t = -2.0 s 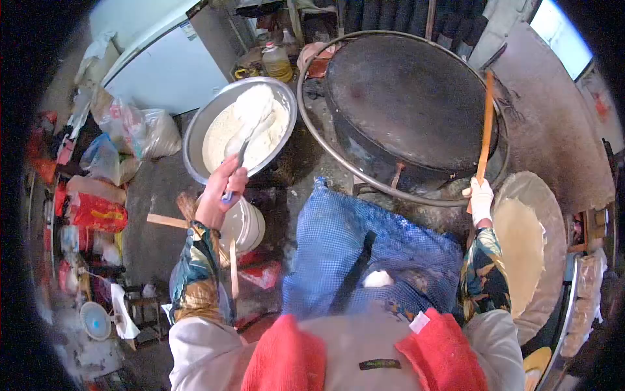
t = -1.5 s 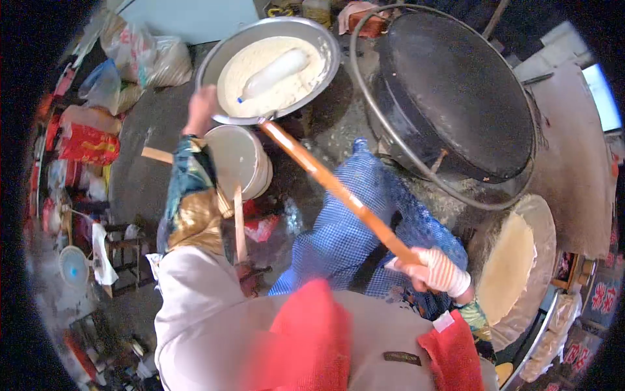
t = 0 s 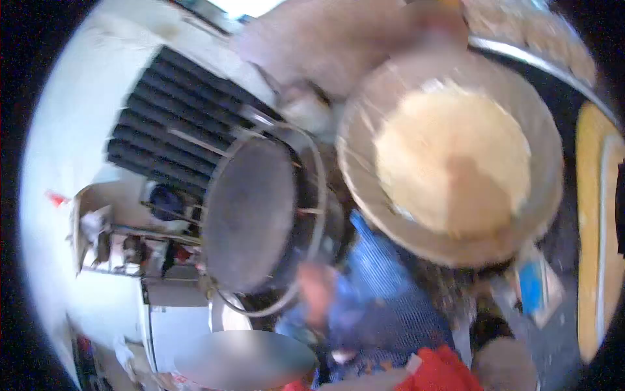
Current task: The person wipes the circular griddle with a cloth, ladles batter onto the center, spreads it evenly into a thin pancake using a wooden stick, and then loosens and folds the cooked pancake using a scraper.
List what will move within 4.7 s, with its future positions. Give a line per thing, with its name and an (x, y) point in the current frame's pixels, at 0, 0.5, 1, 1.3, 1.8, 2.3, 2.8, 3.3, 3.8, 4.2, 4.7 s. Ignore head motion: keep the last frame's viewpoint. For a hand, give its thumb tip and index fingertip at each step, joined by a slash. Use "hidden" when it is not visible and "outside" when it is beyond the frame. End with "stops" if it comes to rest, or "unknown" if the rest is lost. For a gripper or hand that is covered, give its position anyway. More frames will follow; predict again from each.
dark square wiping cloth: hidden hidden hidden hidden (430, 318) (263, 230) (238, 260) (275, 183) (264, 220) (262, 225) (229, 266)
left hand: (318, 274)/(315, 266) (413, 299)/(413, 274) (417, 296)/(415, 272) (412, 296)/(410, 278) (350, 317)/(343, 303) (282, 349)/(277, 341) (230, 337)/(227, 330) (236, 309)/(224, 295) (283, 303)/(272, 306) (324, 318)/(315, 303) (297, 337)/(286, 323)
right hand: (431, 244)/(434, 238) (431, 263)/(434, 256) (461, 319)/(466, 311) (467, 331)/(475, 321) (420, 350)/(451, 314) (247, 251)/(251, 243) (231, 282)/(229, 268) (262, 207)/(266, 180) (254, 239)/(250, 215) (257, 239)/(250, 218) (225, 285)/(219, 267)

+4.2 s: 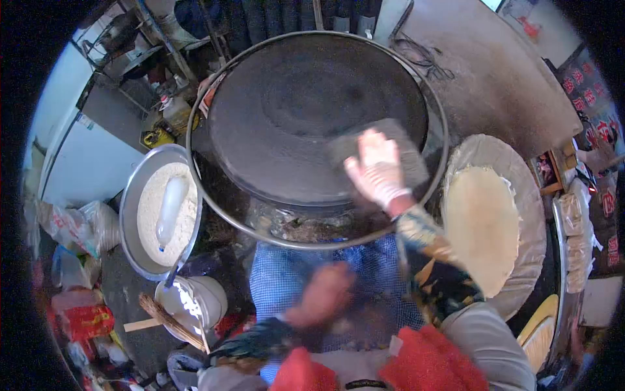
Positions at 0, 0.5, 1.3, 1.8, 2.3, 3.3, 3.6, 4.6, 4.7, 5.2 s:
dark square wiping cloth: (379, 158) (267, 152) (253, 131) (357, 86) (273, 152) (267, 170) (361, 155) (413, 279) (454, 299) (405, 356)
left hand: (348, 295)/(349, 274) (287, 294)/(279, 269) (286, 292)/(279, 268) (285, 292)/(280, 268) (282, 290)/(279, 270) (273, 285)/(265, 264) (210, 228)/(200, 212) (401, 285)/(397, 273) (443, 319)/(438, 307) (424, 322)/(423, 322)
right hand: (352, 162)/(368, 134) (237, 173)/(245, 140) (230, 150)/(235, 129) (333, 77)/(350, 75) (247, 172)/(251, 150) (241, 194)/(243, 157) (331, 163)/(346, 135) (408, 307)/(437, 272) (444, 333)/(472, 304) (410, 353)/(407, 356)

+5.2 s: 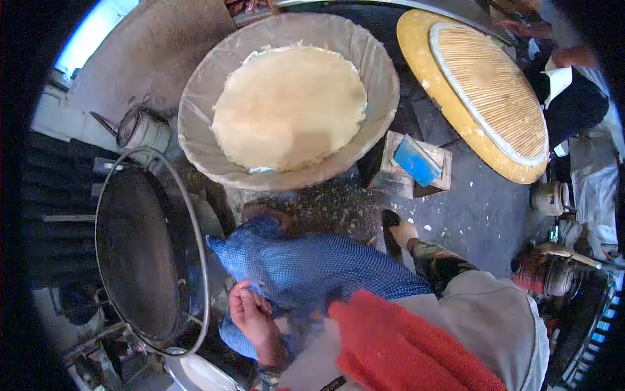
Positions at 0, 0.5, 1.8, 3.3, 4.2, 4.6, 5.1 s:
metal ladle with blue handle: (236, 388) (236, 388) (236, 388) outside outside (153, 383) (159, 302)
long wooden spreading stick: outside outside outside (173, 285) (140, 264) (148, 218) (146, 198)
left hand: (243, 289)/(248, 285) (261, 297)/(251, 288) outside outside outside outside (190, 340)/(169, 331)
right hand: (389, 228)/(395, 228) (344, 198)/(342, 199) outside (220, 337)/(222, 335) (178, 306)/(183, 302) (183, 251)/(190, 244) (182, 237)/(188, 231)

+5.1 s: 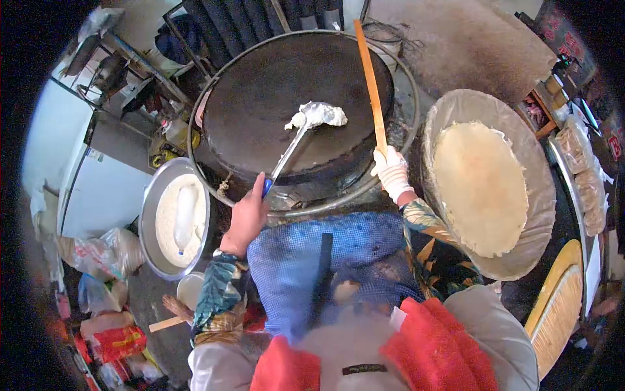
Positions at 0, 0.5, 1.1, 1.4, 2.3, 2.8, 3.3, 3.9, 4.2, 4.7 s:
metal ladle with blue handle: (291, 149) (286, 157) (274, 157) (199, 189) (188, 265) stops
long wooden spreading stick: (374, 93) (371, 98) (388, 123) (309, 140) (318, 135) (326, 134) (329, 132) (341, 124) (344, 119) (320, 139)
left hand: (261, 202)/(262, 173) (265, 215)/(260, 194) (273, 209)/(286, 190) (203, 233)/(211, 214) (285, 227)/(276, 210) (313, 221)/(303, 204) (317, 226)/(308, 207) (305, 228)/(297, 208) (291, 228)/(281, 210) (269, 223)/(258, 208)
right hand: (374, 154)/(379, 158) (373, 153)/(378, 153) (389, 154)/(380, 166) (363, 188)/(368, 194) (362, 174)/(374, 173) (374, 174)/(385, 173) (375, 173)/(387, 172) (385, 163)/(396, 161) (388, 161)/(399, 160) (375, 170)/(387, 167)

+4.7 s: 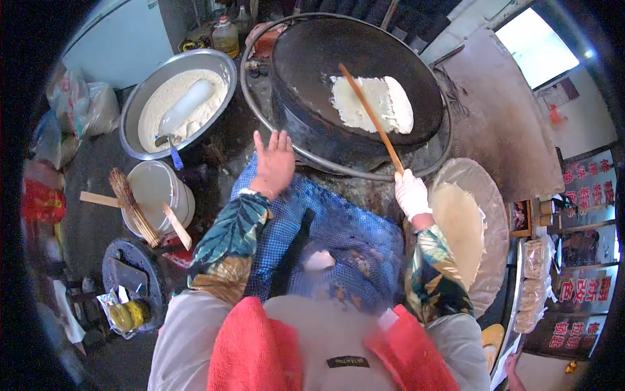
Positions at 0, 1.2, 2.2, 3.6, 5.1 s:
long wooden spreading stick: (374, 119) (379, 120) (405, 118) (378, 117) (369, 122)
left hand: (287, 154)/(285, 135) (291, 153)/(289, 134) (309, 171)/(311, 150) (308, 168)/(309, 148) (278, 152)/(280, 131)
right hand: (401, 170)/(409, 175) (403, 170)/(411, 175) (416, 165)/(422, 171) (406, 168)/(411, 173) (398, 176)/(406, 177)

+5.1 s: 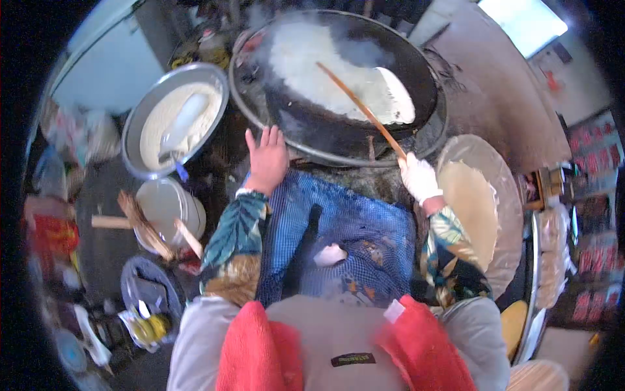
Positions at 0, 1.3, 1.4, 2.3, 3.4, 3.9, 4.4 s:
long wooden spreading stick: (364, 110) (387, 104) (396, 100) (396, 103) (385, 107) (403, 106) (395, 109)
round black griddle with metal ring: (347, 73) (338, 79) (336, 80) (336, 80) (338, 84) (336, 79) (337, 73)
left hand: (278, 152)/(277, 131) (266, 142)/(267, 125) (264, 138)/(262, 124) (298, 162)/(297, 142) (306, 162)/(304, 142) (288, 154)/(286, 137) (304, 162)/(304, 141)
right hand: (401, 160)/(409, 160) (408, 157)/(416, 161) (415, 147)/(421, 152) (415, 147)/(421, 152) (413, 154)/(419, 158) (419, 150)/(425, 156) (415, 156)/(422, 160)

